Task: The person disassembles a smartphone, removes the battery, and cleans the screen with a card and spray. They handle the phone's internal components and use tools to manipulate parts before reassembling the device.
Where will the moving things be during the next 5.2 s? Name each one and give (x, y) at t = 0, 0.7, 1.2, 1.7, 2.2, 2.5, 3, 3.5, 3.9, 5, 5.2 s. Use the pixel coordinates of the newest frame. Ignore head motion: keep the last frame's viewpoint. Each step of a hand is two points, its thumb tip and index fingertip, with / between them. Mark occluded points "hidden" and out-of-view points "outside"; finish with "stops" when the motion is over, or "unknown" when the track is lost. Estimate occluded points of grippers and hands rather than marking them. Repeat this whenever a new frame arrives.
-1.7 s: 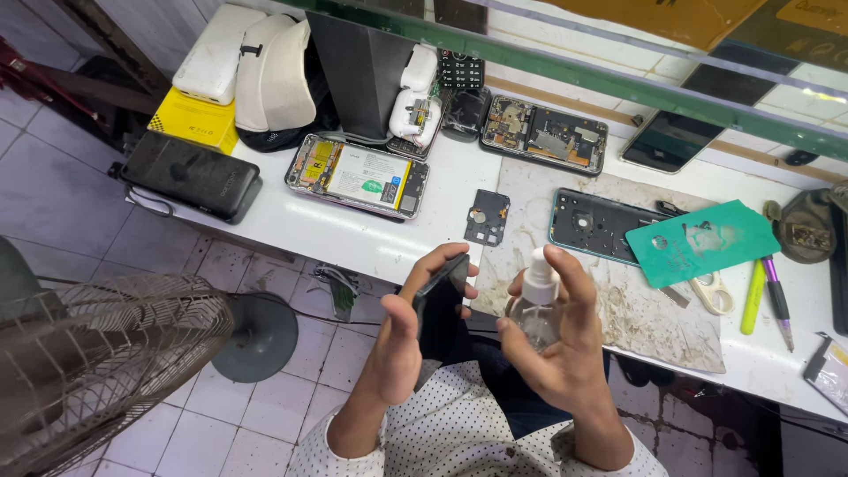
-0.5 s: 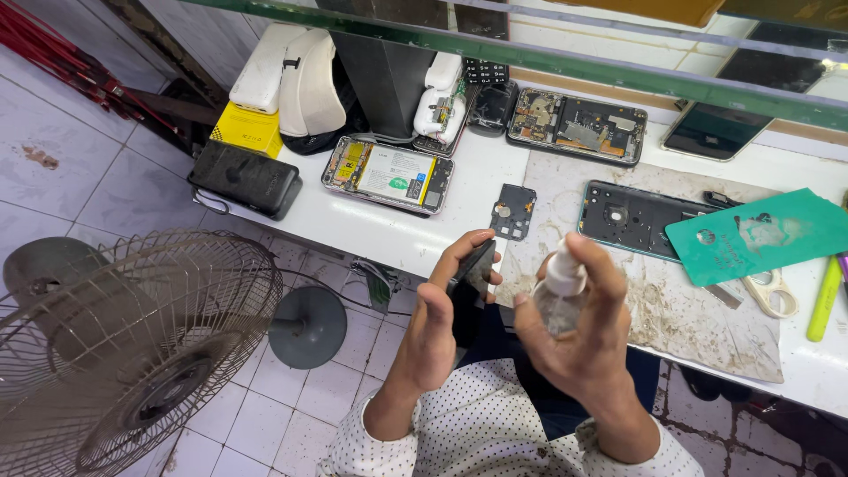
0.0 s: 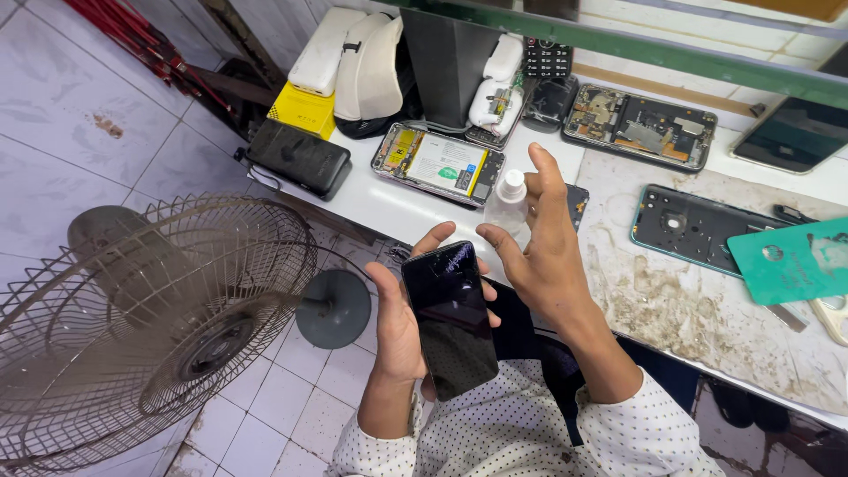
black smartphone: (450, 319) (538, 333) (687, 283) (735, 263) (732, 235) (750, 223) (753, 211) (757, 214) (750, 213) (747, 224) (749, 224)
thin metal blade: (787, 317) (787, 317) (787, 317) (785, 314) outside (847, 268) (822, 252) (820, 242) (812, 230) (813, 212) (818, 207)
left hand: (365, 267)/(451, 224) (462, 266)/(553, 253) (770, 324)/(747, 211) (779, 271)/(763, 217) (770, 260)/(762, 210) (766, 238)/(757, 195) (752, 211)/(750, 186) (751, 210)/(753, 188) (747, 210)/(751, 190) (758, 226)/(768, 209) (766, 221)/(771, 211)
right hand: (481, 232)/(537, 148) (589, 338)/(583, 333) (699, 309)/(710, 283) (818, 315)/(831, 307) outside outside (837, 266)/outside (831, 265)/outside (820, 260)/(839, 238) (837, 254)/(835, 223) (835, 252)/(833, 221)

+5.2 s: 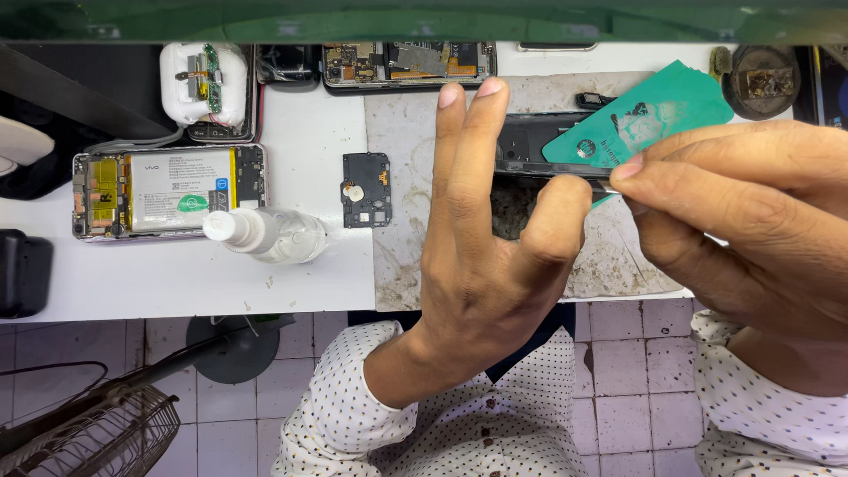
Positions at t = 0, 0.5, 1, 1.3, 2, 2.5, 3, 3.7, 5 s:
black smartphone: (543, 189) (540, 195) (542, 199) (544, 201) (543, 206) (543, 205) (548, 209) (535, 204) (533, 207)
thin metal blade: (608, 188) (621, 195) (627, 203) (626, 199) (629, 206) (633, 198) (605, 246) (593, 250) (593, 250)
green plastic card: (639, 126) (639, 126) (639, 126) (639, 126) (639, 126) (639, 126) (639, 126) (633, 143) (720, 301)
left hand: (563, 168)/(560, 178) (563, 175)/(561, 179) (560, 175)/(565, 181) (564, 179)/(568, 181) (561, 182)/(568, 187) (559, 179)/(568, 187) (567, 189)/(574, 188) (582, 202)/(577, 185) (578, 188)/(573, 184)
right hand: (645, 186)/(633, 166) (648, 194)/(650, 169) (634, 197)/(648, 180) (632, 196)/(648, 179) (640, 209)/(647, 178) (635, 214)/(637, 188) (592, 258)/(594, 226) (710, 132)/(685, 94) (681, 274)/(729, 246)

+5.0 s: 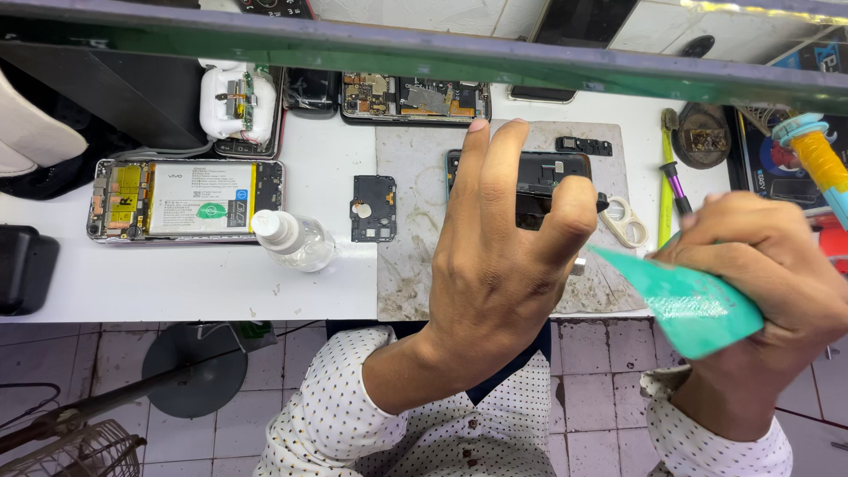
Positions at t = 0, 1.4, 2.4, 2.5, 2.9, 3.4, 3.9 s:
green plastic card: (686, 299) (616, 246) (672, 224) (674, 222) (673, 222) (671, 233) (673, 223)
left hand: (572, 198)/(573, 187) (576, 197)/(581, 189) (573, 207)/(585, 194) (573, 205)/(587, 192) (589, 213)/(584, 197) (584, 220)/(582, 202) (597, 224)/(579, 201)
right hand: (655, 275)/(691, 251) (618, 259)/(623, 253) (609, 271)/(616, 252) (610, 269)/(617, 250) (599, 261)/(612, 251) (595, 261)/(606, 255) (590, 251)/(598, 244)

